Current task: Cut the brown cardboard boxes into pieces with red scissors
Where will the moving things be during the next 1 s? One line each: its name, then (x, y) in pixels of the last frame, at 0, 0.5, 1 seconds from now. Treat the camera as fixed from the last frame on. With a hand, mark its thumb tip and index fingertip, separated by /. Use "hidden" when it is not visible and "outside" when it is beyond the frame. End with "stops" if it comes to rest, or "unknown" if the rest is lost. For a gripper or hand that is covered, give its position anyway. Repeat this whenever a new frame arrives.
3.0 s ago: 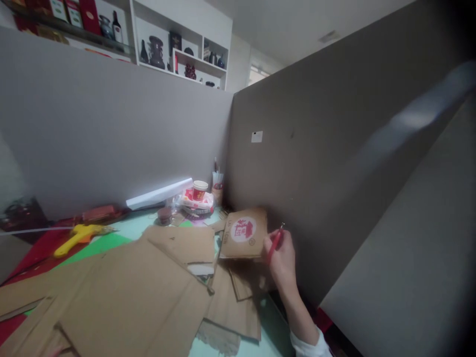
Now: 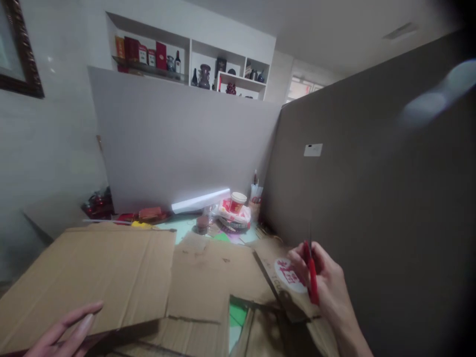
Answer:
red scissors: (312, 268) (229, 297) (248, 282)
large plain brown cardboard sheet: hidden (156, 287) (176, 281)
right hand: (288, 253)/(298, 258) (213, 304)/(225, 298) (227, 290)/(223, 272)

